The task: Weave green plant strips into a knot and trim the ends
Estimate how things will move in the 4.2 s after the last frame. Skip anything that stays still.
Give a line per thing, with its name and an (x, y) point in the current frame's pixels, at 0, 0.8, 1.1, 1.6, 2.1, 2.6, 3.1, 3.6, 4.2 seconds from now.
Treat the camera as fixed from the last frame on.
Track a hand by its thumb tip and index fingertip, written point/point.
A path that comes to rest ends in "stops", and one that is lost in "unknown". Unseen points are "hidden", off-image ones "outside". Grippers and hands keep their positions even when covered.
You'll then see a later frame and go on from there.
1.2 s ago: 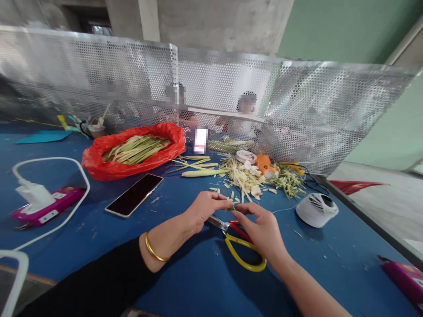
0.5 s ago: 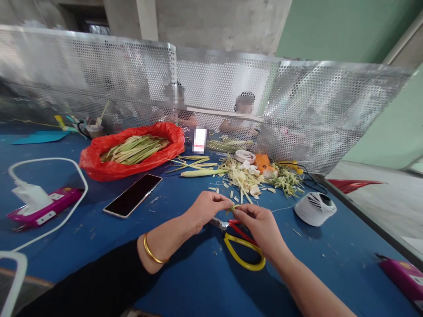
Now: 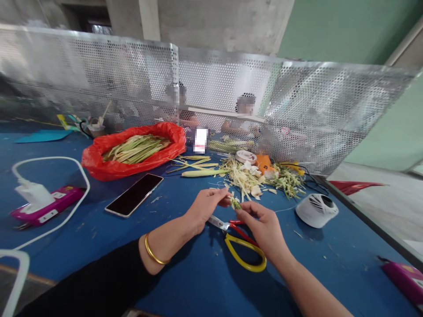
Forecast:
wide pale green plant strip: (200, 173) (200, 173) (200, 173) (200, 173) (200, 173) (200, 173) (205, 171) (203, 165) (196, 167)
scissors with red and yellow handles: (234, 236) (234, 236) (234, 236) (234, 236) (234, 236) (234, 236) (234, 236) (234, 236) (226, 222)
left hand: (231, 191)/(234, 198) (237, 205)/(234, 204) (236, 203)/(233, 203) (226, 190)/(224, 191) (228, 196)/(228, 196) (226, 192)/(227, 198) (197, 177)/(198, 172) (190, 172)/(191, 177) (190, 172)/(190, 176)
right hand: (236, 209)/(236, 215) (235, 208)/(235, 218) (233, 210)/(235, 221) (271, 187)/(261, 189) (236, 210)/(233, 207) (232, 220)/(229, 219) (231, 223)/(231, 225) (238, 240)/(229, 228) (245, 241)/(227, 215)

